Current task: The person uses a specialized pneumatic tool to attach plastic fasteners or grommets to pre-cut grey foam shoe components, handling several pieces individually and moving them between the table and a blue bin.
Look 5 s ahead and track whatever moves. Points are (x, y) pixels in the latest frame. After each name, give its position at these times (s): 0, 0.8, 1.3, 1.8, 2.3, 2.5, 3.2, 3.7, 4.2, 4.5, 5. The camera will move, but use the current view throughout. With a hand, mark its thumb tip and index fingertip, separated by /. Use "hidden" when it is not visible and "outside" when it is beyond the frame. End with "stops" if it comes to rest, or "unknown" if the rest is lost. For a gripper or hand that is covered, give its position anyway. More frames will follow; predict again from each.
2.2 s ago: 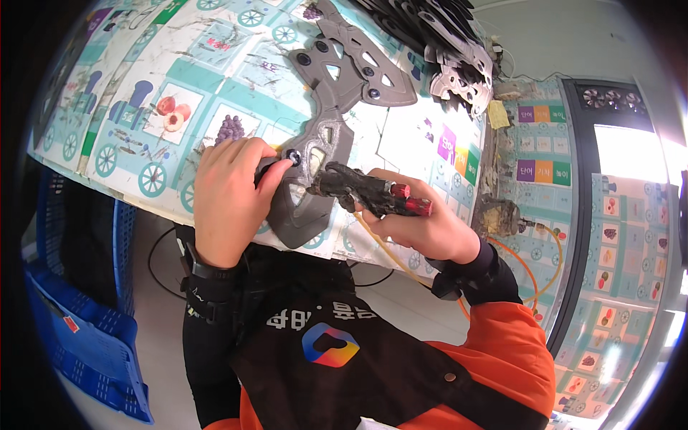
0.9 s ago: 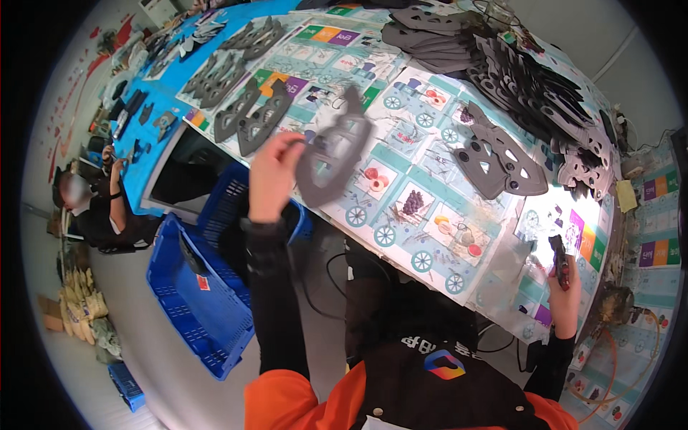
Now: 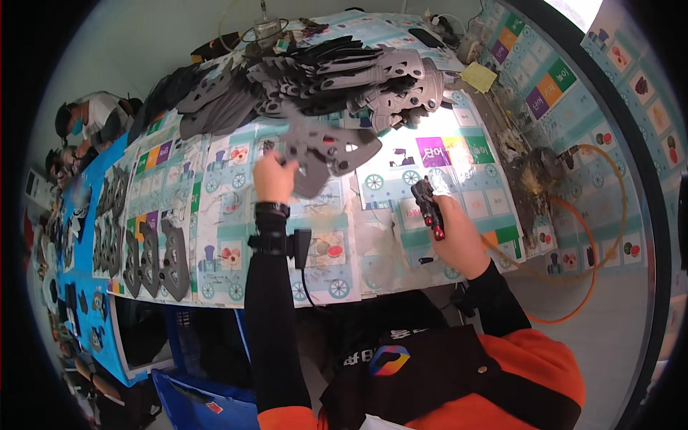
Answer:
black pneumatic spray gun with red knobs: (428, 206) (374, 240) (367, 258) (365, 256) (365, 241) (367, 234) (370, 212) (366, 203) (358, 199) (353, 203) (366, 213)
grey foam shoe panel: (312, 150) (325, 237) (319, 240) stops
left hand: (302, 161)/(279, 159) (308, 247)/(296, 240) (306, 250)/(297, 251) stops
right hand: (434, 228)/(434, 201) (397, 258)/(372, 251) (373, 274)/(362, 260) (376, 272)/(360, 255) (379, 258)/(365, 243) (380, 253)/(368, 236) (378, 236)/(370, 217) (372, 228)/(367, 209) (368, 225)/(360, 207) (361, 228)/(356, 213) (374, 236)/(366, 217)

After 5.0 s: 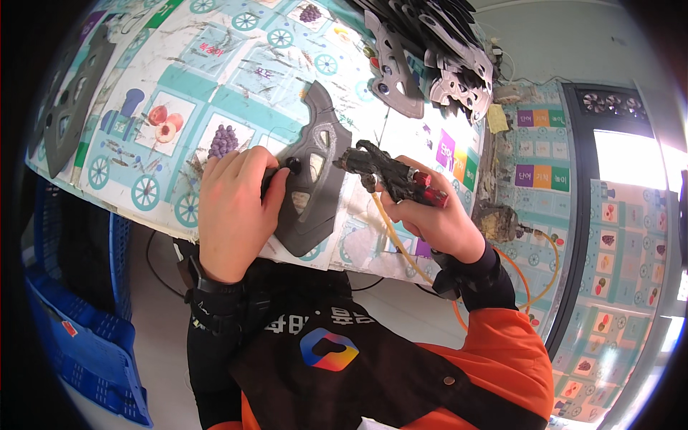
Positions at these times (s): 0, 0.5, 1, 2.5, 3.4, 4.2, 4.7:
black pneumatic spray gun with red knobs: (389, 174) (389, 167) (385, 173) (357, 208) (404, 217) (439, 212) (448, 213)
grey foam shoe panel: (315, 171) (314, 171) (314, 171) (314, 171) (314, 171) hidden outside
right hand: (389, 207)/(381, 177) (384, 204)/(380, 168) (383, 209)/(378, 173) (368, 240)/(351, 210) (409, 259)/(400, 203) (427, 237)/(438, 211) (437, 230)/(443, 217)

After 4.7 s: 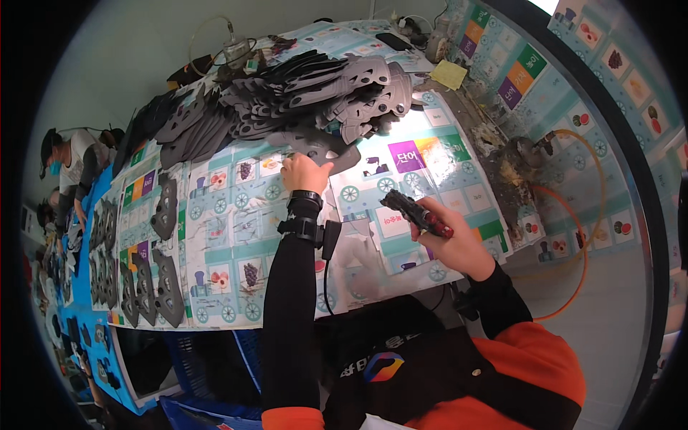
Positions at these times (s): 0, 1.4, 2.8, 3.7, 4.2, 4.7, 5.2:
black pneumatic spray gun with red knobs: (415, 213) (368, 248) (344, 266) (348, 237) (342, 225) (335, 216) (328, 212)
grey foam shoe panel: (320, 149) (274, 268) stops
left hand: (325, 162)/(298, 163) (300, 265)/(287, 261) (289, 269)/(277, 261) stops
right hand: (415, 233)/(413, 219) (381, 276)/(353, 249) (360, 279)/(340, 268) (359, 253)/(347, 233) (354, 245)/(346, 230) (345, 239)/(341, 227) (338, 234)/(332, 221)

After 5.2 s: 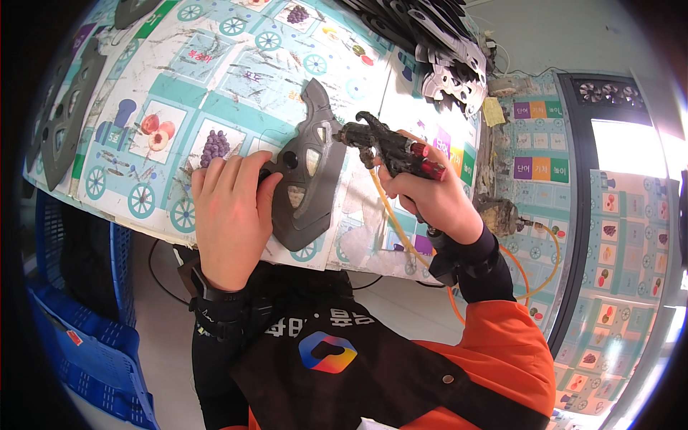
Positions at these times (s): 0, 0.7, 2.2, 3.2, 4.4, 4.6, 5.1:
black pneumatic spray gun with red knobs: (389, 147) (384, 159) (374, 202) (357, 222) (412, 192) (415, 197) (414, 190)
grey foam shoe panel: (310, 167) (310, 167) (311, 168) (310, 169) hidden outside hidden
right hand: (385, 179)/(380, 158) (385, 191)/(380, 164) (382, 233)/(374, 214) (368, 249)/(352, 222) (409, 213)/(425, 191) (410, 219)/(427, 196) (408, 209)/(424, 196)

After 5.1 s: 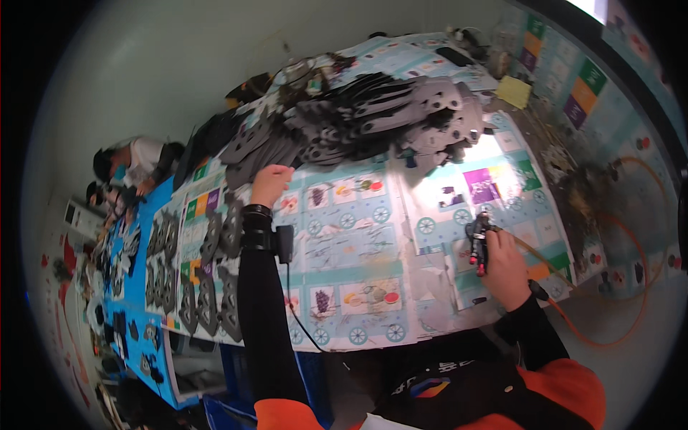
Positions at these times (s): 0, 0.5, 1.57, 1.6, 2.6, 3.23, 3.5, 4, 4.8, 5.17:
black pneumatic spray gun with red knobs: (479, 241) (472, 240) (470, 236) (466, 236) (500, 236) (420, 307) (423, 306) (421, 309) (420, 306) (420, 298)
grey foam shoe panel: hidden hidden (296, 187) (291, 189) (347, 296) (378, 285) (374, 288) stops
small stack of grey foam shoe panels: hidden hidden (338, 186) (333, 187) (340, 202) stops
left hand: (291, 169)/(289, 173) (417, 152)/(405, 104) (306, 201)/(278, 203) (299, 201)/(273, 210) (326, 311)/(324, 301) (363, 305)/(349, 298) (358, 305)/(351, 299) stops
right hand: (486, 258)/(489, 240) (482, 259)/(484, 240) (480, 249)/(480, 239) (477, 249)/(477, 238) (506, 259)/(489, 246) (431, 324)/(417, 311) (441, 323)/(418, 310) (428, 322)/(415, 307) (432, 320)/(415, 307) (434, 314)/(421, 302)

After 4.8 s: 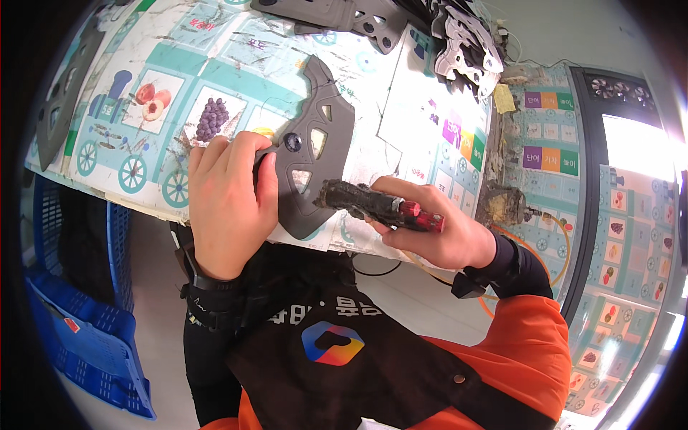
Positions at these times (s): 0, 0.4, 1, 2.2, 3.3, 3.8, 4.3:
black pneumatic spray gun with red knobs: (376, 205) (380, 195) (391, 178) (405, 142) (395, 126) (402, 147) (390, 145)
right hand: (387, 233)/(364, 203) (393, 226)/(376, 200) (393, 215)/(380, 177) (403, 186)/(388, 156) (392, 169)/(382, 141) (401, 188)/(393, 146) (391, 188)/(378, 144)

